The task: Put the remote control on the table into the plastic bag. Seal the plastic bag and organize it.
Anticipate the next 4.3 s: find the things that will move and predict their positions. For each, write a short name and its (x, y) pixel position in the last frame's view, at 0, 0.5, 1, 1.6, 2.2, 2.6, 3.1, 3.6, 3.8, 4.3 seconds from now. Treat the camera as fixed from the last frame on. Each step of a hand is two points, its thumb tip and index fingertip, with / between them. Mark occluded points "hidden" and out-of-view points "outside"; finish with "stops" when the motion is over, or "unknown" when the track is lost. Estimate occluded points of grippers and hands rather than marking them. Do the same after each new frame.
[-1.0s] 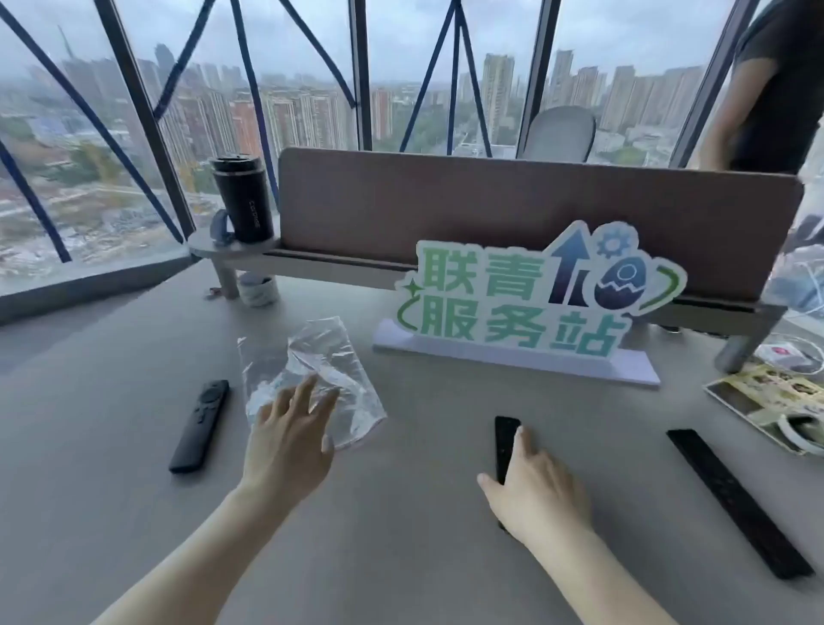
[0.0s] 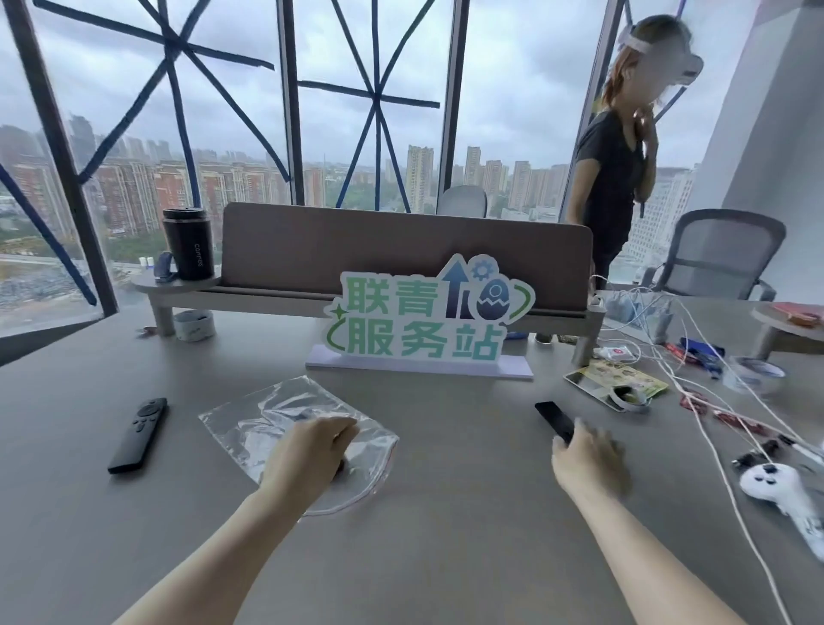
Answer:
clear plastic zip bag: (303, 438) (306, 447) (305, 459) (97, 390) outside outside outside outside (45, 475) (204, 394)
long black remote control: (570, 432) (525, 449) (316, 465) (94, 460) outside outside hidden hidden hidden (221, 458)
black remote with round pad: (139, 434) (139, 434) (139, 434) (123, 434) (107, 435) (140, 431) (18, 461) hidden hidden hidden
left hand: (352, 425)/(353, 430) (352, 427)/(355, 431) (312, 411)/(309, 442) (32, 257)/(57, 272) outside outside outside (4, 476)/(18, 438) outside (114, 304)/(116, 292)
right hand: (565, 438)/(577, 431) (539, 461)/(540, 474) (411, 482)/(382, 477) (197, 437)/(181, 448) (39, 470)/(64, 452) (132, 431)/(137, 429) (35, 438)/(29, 433) (93, 433)/(83, 445) (152, 409)/(142, 418) (309, 299)/(302, 316)

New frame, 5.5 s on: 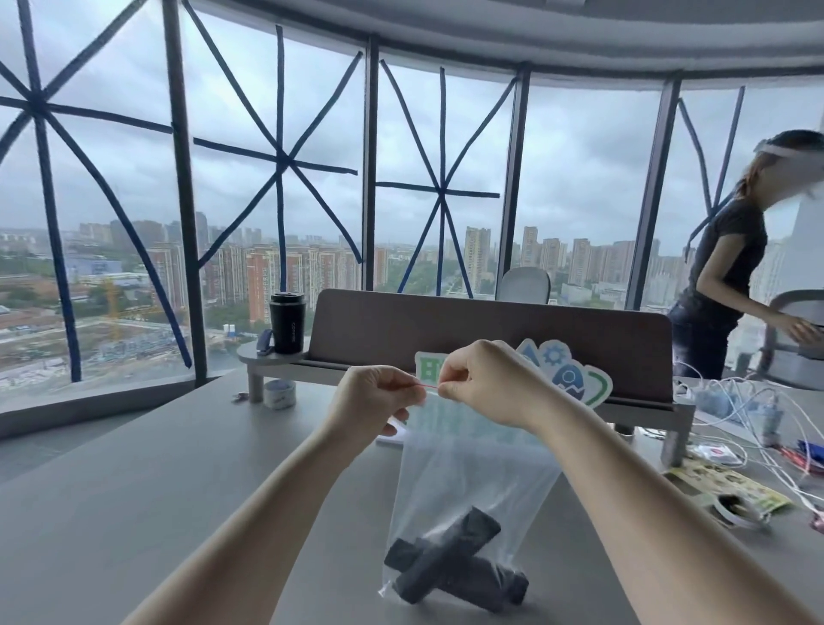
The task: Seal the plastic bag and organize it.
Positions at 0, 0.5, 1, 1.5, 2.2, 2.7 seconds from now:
clear plastic zip bag: (470, 496) (478, 495) (459, 489) (434, 487) (350, 445) (285, 434)
long black remote control: (456, 573) (465, 582) (446, 580) (425, 575) (347, 509) hidden
left hand: (422, 394)/(424, 393) (426, 397)/(430, 397) (402, 384)/(408, 391) (360, 388)/(370, 393) (280, 358)/(293, 355) (222, 414)/(226, 414)
right hand: (439, 386)/(444, 395) (436, 390)/(446, 404) (473, 391)/(480, 405) (522, 410)/(528, 427) (418, 344)/(417, 355) (329, 429)/(332, 438)

